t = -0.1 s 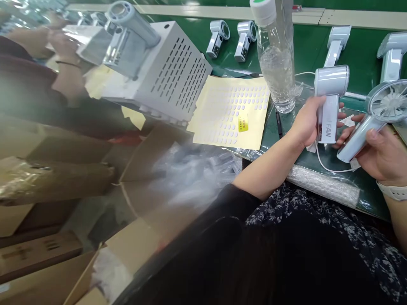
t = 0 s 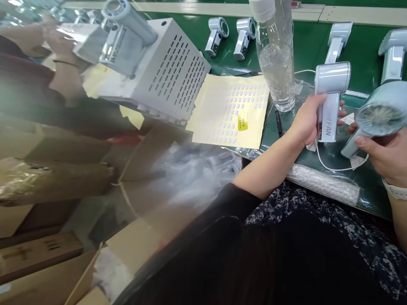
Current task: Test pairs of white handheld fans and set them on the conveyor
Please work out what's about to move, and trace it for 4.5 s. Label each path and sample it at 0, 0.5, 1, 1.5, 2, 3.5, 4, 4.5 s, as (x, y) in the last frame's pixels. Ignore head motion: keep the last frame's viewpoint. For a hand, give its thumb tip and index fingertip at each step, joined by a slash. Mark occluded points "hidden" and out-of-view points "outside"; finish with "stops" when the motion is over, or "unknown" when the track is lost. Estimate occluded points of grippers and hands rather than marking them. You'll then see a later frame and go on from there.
white handheld fan: (331, 98) (320, 94) (323, 95) (318, 103) (325, 99) (319, 101) (328, 94) (329, 95)
white handheld fan: (375, 119) (365, 124) (368, 124) (365, 134) (360, 126) hidden hidden (356, 120)
left hand: (323, 86)/(333, 91) (315, 84)/(321, 85) (320, 91)/(326, 88) (324, 95)/(325, 94) (327, 96)/(331, 96) (329, 91)/(326, 90) (333, 92)/(329, 95) (335, 92)/(329, 90)
right hand: (349, 140)/(359, 123) (347, 135)/(380, 100) (350, 138)/(378, 102) (350, 138)/(358, 115) (341, 142)/(373, 102) unknown

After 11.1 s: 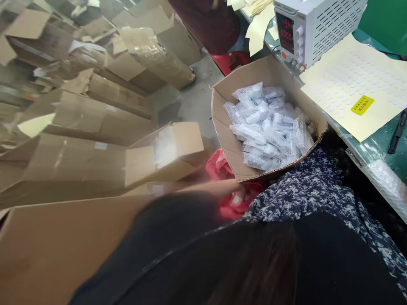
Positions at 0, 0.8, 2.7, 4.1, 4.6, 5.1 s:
translucent plastic bag: hidden (376, 71) (358, 79) (406, 104) hidden hidden

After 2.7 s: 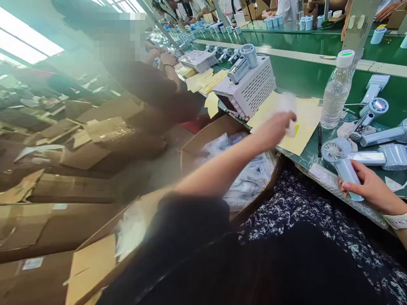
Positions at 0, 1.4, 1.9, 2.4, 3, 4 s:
translucent plastic bag: (285, 114) (310, 123) hidden hidden hidden hidden
white handheld fan: hidden outside outside outside (382, 126) (376, 106)
white handheld fan: hidden hidden hidden hidden outside (404, 101)
left hand: (278, 129)/(290, 125) (316, 159)/(341, 152) (210, 131)/(213, 123) (292, 157)/(296, 160) (383, 108)/outside (365, 85)/(383, 121)

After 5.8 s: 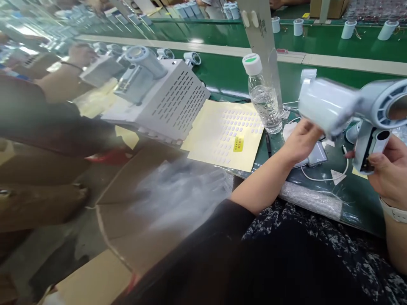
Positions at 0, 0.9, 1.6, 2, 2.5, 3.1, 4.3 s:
white handheld fan: hidden (332, 111) (330, 111) (340, 116) (341, 117) (345, 124) (340, 125)
white handheld fan: (380, 119) (374, 125) (372, 131) (375, 127) (375, 128) (376, 132) (385, 142)
right hand: (355, 151)/(357, 143) (355, 149)/(358, 141) (359, 149)/(356, 145) (361, 145)/(362, 143) (362, 145)/(361, 143) (392, 128)/(363, 134) (406, 140)/(380, 139)

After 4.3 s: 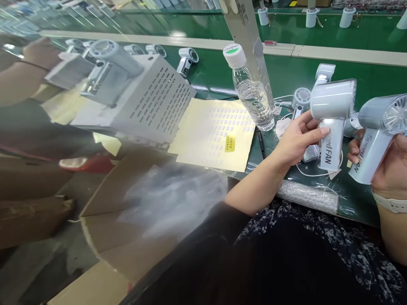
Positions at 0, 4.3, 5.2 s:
right hand: (399, 131)/(373, 130) (337, 147)/(335, 150) (312, 152)/(318, 166)

